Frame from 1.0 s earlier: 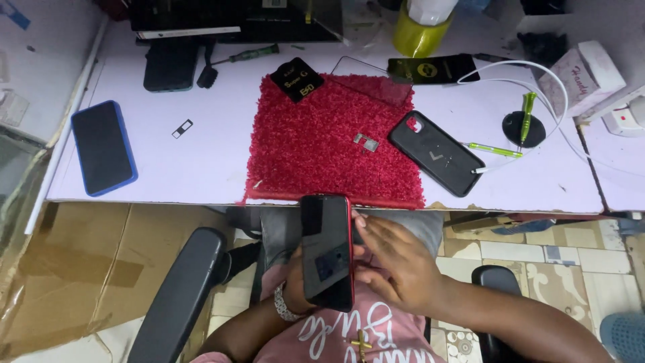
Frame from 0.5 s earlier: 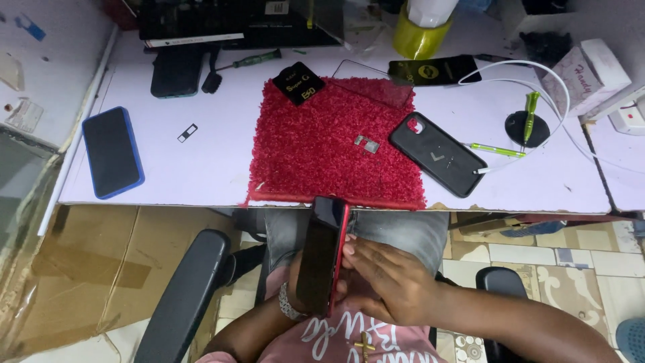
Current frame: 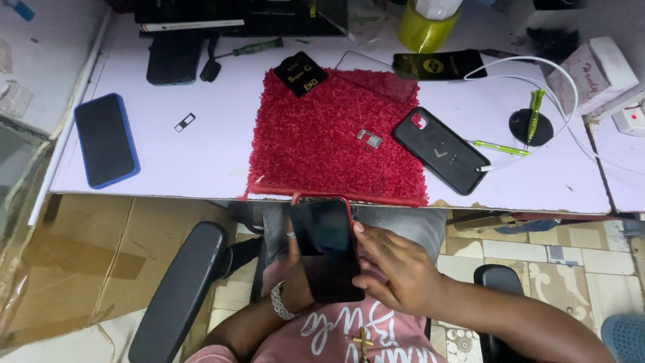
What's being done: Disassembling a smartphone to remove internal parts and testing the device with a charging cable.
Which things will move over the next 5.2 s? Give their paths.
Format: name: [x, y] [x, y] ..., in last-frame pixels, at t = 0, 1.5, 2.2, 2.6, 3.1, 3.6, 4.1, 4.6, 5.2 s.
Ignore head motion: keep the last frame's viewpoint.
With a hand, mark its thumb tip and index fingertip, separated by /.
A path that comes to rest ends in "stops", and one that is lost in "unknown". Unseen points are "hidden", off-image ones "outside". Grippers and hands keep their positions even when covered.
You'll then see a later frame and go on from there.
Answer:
left hand: [290, 226]/[356, 234] [331, 252]/[292, 208] [333, 254]/[294, 208] [335, 253]/[295, 208] [331, 250]/[295, 206] [333, 252]/[294, 207] [336, 252]/[295, 207] [333, 253]/[296, 208] [348, 259]/[301, 208]

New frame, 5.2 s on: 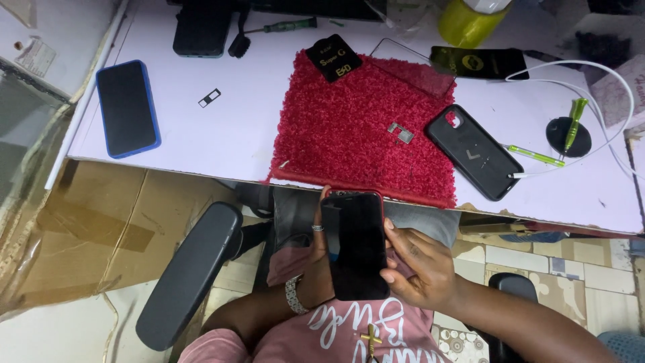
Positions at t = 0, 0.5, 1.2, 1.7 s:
red smartphone with black screen: [356, 245] [353, 241] [336, 223] [345, 216]
left hand: [369, 254]/[324, 196] [369, 254]/[346, 210] [300, 192]/[361, 186] [320, 226]/[311, 180]
right hand: [383, 271]/[388, 224] [376, 272]/[384, 217] [344, 280]/[337, 252] [366, 261]/[359, 235]

